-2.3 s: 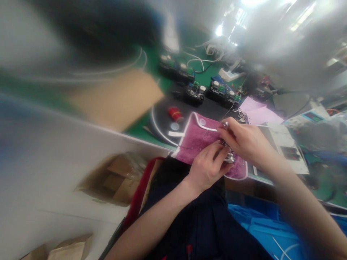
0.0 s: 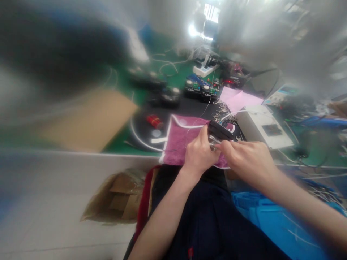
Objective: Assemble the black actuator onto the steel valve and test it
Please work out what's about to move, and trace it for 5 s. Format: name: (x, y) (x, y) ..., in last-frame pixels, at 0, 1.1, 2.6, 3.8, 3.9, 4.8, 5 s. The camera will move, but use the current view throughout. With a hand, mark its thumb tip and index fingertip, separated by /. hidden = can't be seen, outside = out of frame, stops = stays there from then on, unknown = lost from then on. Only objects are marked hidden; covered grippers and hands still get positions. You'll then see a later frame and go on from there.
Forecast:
steel valve with black actuator: (218, 137) (202, 111) (211, 125) (213, 124) (213, 127) stops
small steel wrench: (218, 145) (240, 142) (236, 133) stops
left hand: (217, 143)/(208, 126) (194, 106)/(203, 111) (206, 129)/(220, 125) (217, 141)/(220, 137) (211, 138)/(214, 137) (203, 134)/(206, 133) (202, 132)/(206, 131)
right hand: (226, 150)/(230, 156) (242, 149)/(240, 143) (228, 134)/(224, 132) (221, 140)/(218, 139) (223, 137)/(219, 136) (230, 121)/(228, 122) (232, 129)/(230, 130)

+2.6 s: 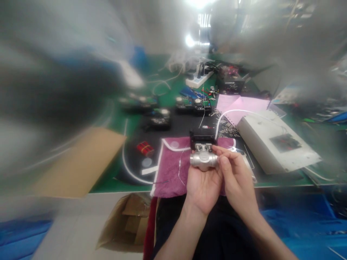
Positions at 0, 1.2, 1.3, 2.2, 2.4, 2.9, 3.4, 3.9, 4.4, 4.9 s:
left hand: (200, 151)/(214, 147) (208, 173)/(212, 168) (202, 169)/(205, 166) (195, 160)/(200, 158) (193, 159)/(199, 156) (199, 177)/(207, 172) (196, 158)/(199, 158) (192, 159)/(200, 158) (193, 163)/(202, 159) (193, 164)/(202, 159)
right hand: (223, 160)/(219, 157) (214, 171)/(212, 168) (217, 165)/(214, 163) (228, 137)/(227, 137) (229, 150)/(229, 150) (208, 174)/(203, 172) (226, 131)/(222, 130) (223, 133)/(221, 135) (223, 132)/(221, 133) (228, 132)/(226, 132)

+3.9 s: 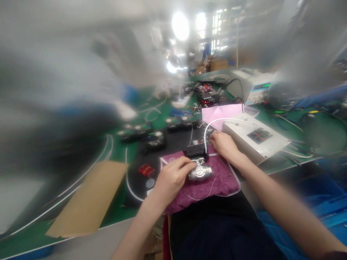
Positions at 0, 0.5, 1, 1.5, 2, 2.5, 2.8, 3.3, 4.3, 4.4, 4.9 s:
right hand: (213, 140)/(211, 142) (213, 139)/(211, 140) (214, 138)/(213, 138) (210, 160)/(210, 163) (207, 163)/(206, 161) (205, 163)/(202, 163) (205, 163)/(202, 164) (207, 163)/(203, 165) (215, 167)/(208, 162) (217, 166)/(210, 161) (217, 166)/(211, 161)

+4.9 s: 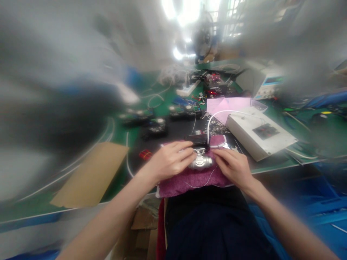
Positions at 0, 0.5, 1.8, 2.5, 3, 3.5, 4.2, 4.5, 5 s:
left hand: (189, 159)/(196, 156) (188, 160)/(195, 156) (192, 161)/(198, 156) (191, 158)/(196, 154) (188, 157)/(196, 151) (188, 153)/(195, 148) (188, 164)/(189, 157) (191, 168)/(193, 161) (206, 164)/(204, 152)
right hand: (217, 158)/(212, 152) (217, 158)/(212, 153) (217, 158)/(212, 153) (221, 132)/(217, 131) (209, 129)/(207, 129) (211, 127)/(209, 126) (207, 156)/(208, 153) (204, 154)/(206, 154) (204, 154)/(207, 153)

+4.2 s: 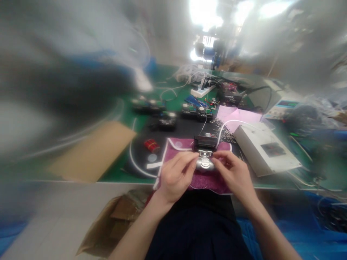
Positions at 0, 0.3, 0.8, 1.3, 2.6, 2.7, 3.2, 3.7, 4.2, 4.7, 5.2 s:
left hand: (194, 163)/(199, 156) (196, 167)/(201, 161) (212, 167)/(211, 155) (212, 168)/(211, 155) (210, 171)/(207, 158) stops
right hand: (214, 159)/(214, 157) (210, 157)/(211, 157) (211, 157)/(212, 157) (211, 156)/(213, 159) (212, 163)/(212, 164) stops

